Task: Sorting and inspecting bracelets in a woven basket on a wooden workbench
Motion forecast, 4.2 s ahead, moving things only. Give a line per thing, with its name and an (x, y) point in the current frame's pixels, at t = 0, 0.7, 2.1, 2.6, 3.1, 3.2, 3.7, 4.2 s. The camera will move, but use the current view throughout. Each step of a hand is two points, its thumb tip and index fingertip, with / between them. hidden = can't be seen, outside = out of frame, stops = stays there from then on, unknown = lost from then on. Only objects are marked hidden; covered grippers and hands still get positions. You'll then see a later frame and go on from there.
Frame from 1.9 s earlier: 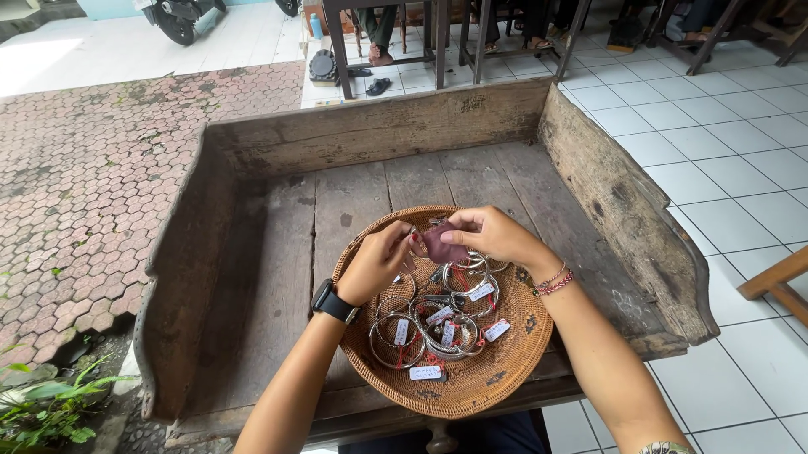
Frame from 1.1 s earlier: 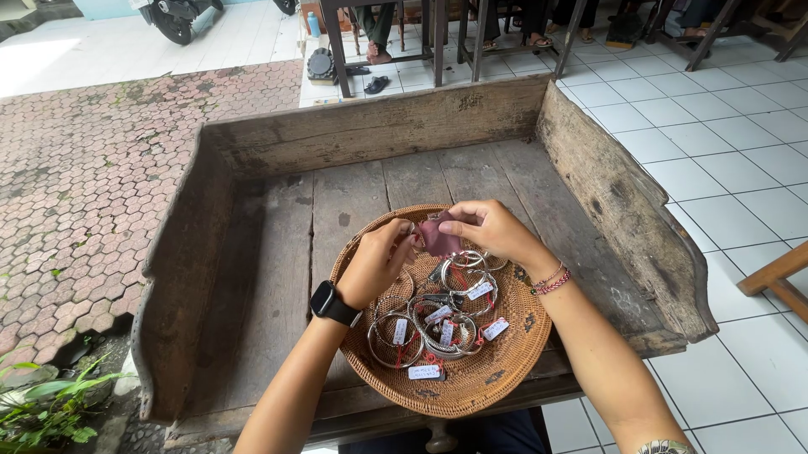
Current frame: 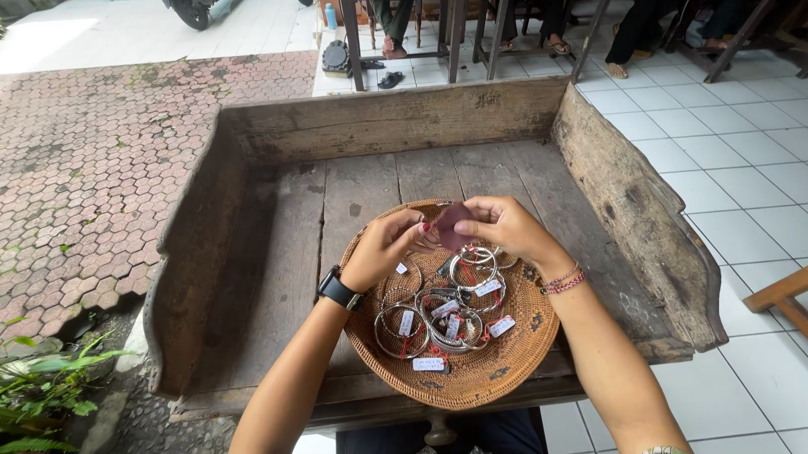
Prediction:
maroon polishing cloth: (452, 226) (452, 231) (460, 262) (453, 245) (448, 258) (450, 264) stops
wide engraved silver bracelet: (433, 219) (431, 228) (441, 261) (440, 249) (437, 251) (438, 255) (432, 255) (432, 258)
left hand: (427, 227)/(435, 228) (421, 227)/(433, 222) (440, 271)/(450, 262) (436, 261)/(446, 252) (437, 254)/(436, 259) (436, 257)/(434, 260) (438, 258)/(440, 263) (436, 263)/(441, 263)
right hand: (454, 229)/(447, 218) (455, 227)/(448, 225) (459, 261)/(450, 257) (449, 252)/(445, 244) (450, 258)/(446, 258) (449, 265)/(447, 262) (447, 251)/(442, 255) (447, 261)/(449, 266)

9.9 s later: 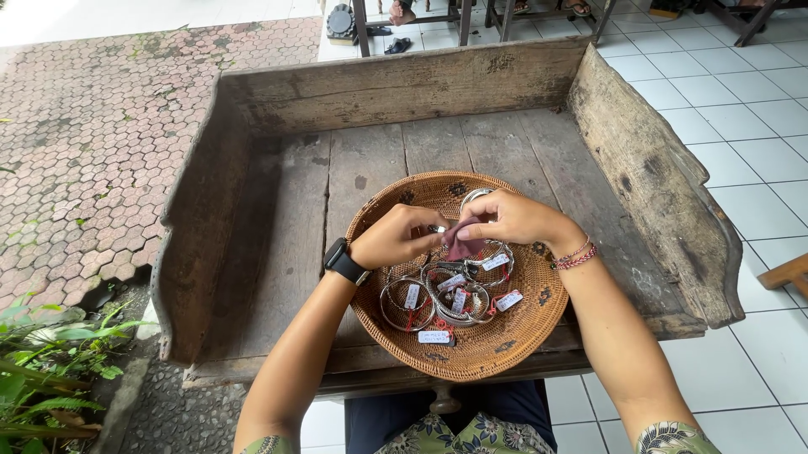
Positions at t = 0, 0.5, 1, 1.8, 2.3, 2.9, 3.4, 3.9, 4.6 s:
maroon polishing cloth: (463, 240) (457, 236) (460, 235) (468, 233) (463, 223) (460, 217) (460, 217) (454, 210) (465, 201)
wide engraved silver bracelet: (442, 231) (440, 227) (441, 226) (446, 228) (442, 217) (438, 211) (439, 211) (437, 207) (441, 202)
left hand: (449, 236)/(456, 236) (444, 234)/(449, 233) (442, 235)/(450, 230) (446, 236)/(460, 225) (440, 223)/(451, 218) (437, 215)/(448, 212) (437, 215)/(448, 211) (438, 214)/(448, 211) (433, 205)/(441, 207)
right hand: (459, 238)/(456, 242) (458, 240)/(460, 233) (456, 227)/(461, 235) (463, 226)/(458, 232) (457, 222)/(449, 222) (457, 219)/(450, 212) (456, 216)/(453, 209) (460, 209)/(456, 205) (469, 196)/(454, 177)

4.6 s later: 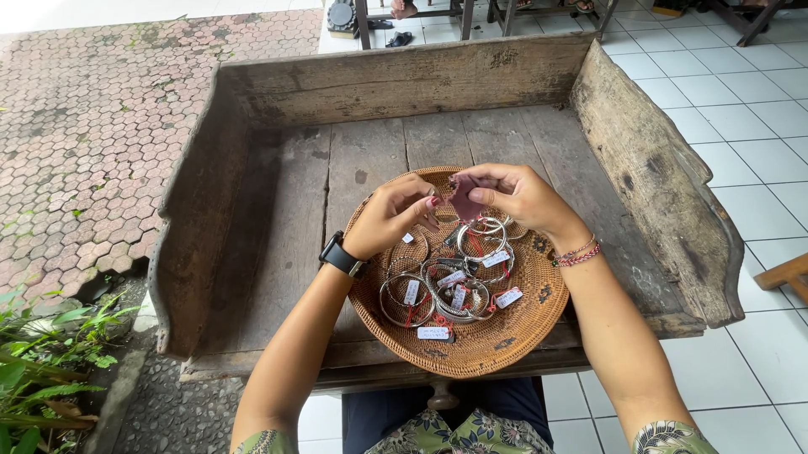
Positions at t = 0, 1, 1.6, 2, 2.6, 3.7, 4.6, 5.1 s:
maroon polishing cloth: (466, 198) (462, 194) (460, 198) (464, 196) (473, 222) (470, 209) (462, 214) (462, 214)
wide engraved silver bracelet: (442, 199) (442, 203) (445, 188) (441, 193) (454, 202) (448, 219) (444, 214) (442, 215)
left hand: (434, 201)/(442, 204) (434, 199)/(444, 193) (431, 194)/(437, 187) (429, 193)/(441, 191) (436, 207)/(445, 199) (447, 223)/(451, 214) stops
right hand: (471, 193)/(455, 174) (472, 186)/(469, 197) (457, 208)/(456, 192) (467, 191)/(453, 193) (470, 220)/(469, 224) (464, 211)/(461, 219) (465, 218)/(462, 215) (464, 218)/(460, 212)

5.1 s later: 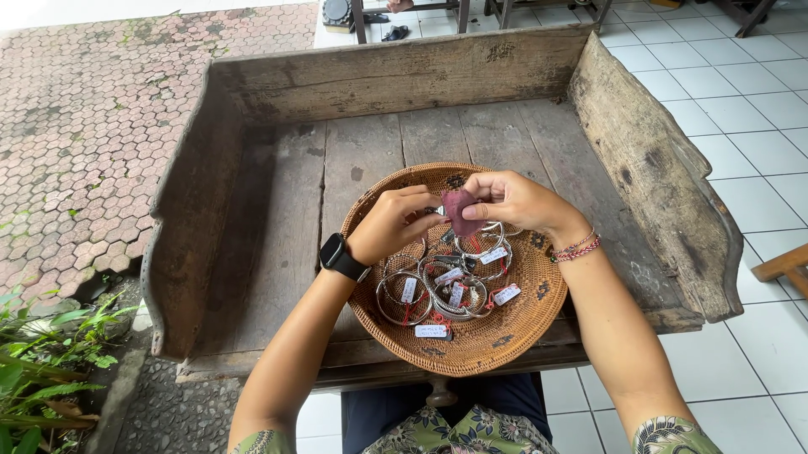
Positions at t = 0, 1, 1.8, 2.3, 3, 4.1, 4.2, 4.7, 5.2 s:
left hand: (440, 216)/(446, 206) (439, 213)/(445, 203) (441, 220)/(449, 217) (444, 225)/(452, 220) (445, 225)/(447, 229) (442, 221)/(443, 219) (441, 220)/(443, 219) (439, 213)/(443, 199) (436, 210)/(441, 203)
right hand: (462, 213)/(457, 207) (462, 211)/(460, 216) (469, 216)/(471, 221) (466, 216)/(466, 224) (467, 214)/(469, 224) (453, 219)/(459, 232) (459, 222)/(457, 224) (468, 188)/(464, 202) (471, 203)/(469, 214)

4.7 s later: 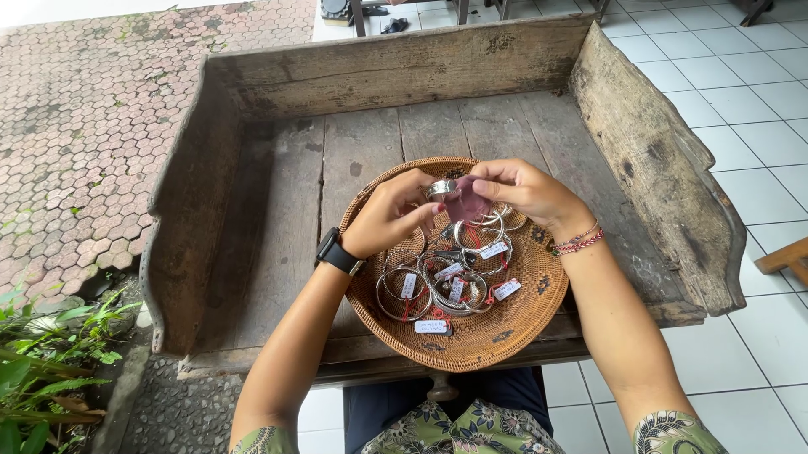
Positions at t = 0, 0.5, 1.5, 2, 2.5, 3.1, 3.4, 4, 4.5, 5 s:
maroon polishing cloth: (467, 202) (463, 210) (462, 213) (471, 184) (476, 179) (470, 182) (459, 188) (465, 195) (465, 209) (463, 213)
wide engraved silver bracelet: (443, 190) (446, 198) (449, 202) (449, 202) (446, 195) (450, 211) (449, 205) (450, 201) (448, 216) (447, 215)
left hand: (437, 207)/(442, 193) (435, 204)/(440, 198) (438, 207)/(450, 202) (436, 206)/(445, 202) (432, 203)/(443, 197) (439, 214)/(449, 211) (438, 208)/(445, 206) (438, 209)/(446, 198) (446, 221)/(455, 211) (444, 220)/(452, 209)
right hand: (467, 182)/(463, 196) (471, 197)/(468, 208) (458, 199)/(454, 215) (473, 168)/(460, 176) (482, 156)/(467, 164) (474, 157)/(463, 164) (465, 173)/(448, 180) (463, 198)/(455, 189) (458, 212)/(449, 205) (457, 217)/(455, 219)

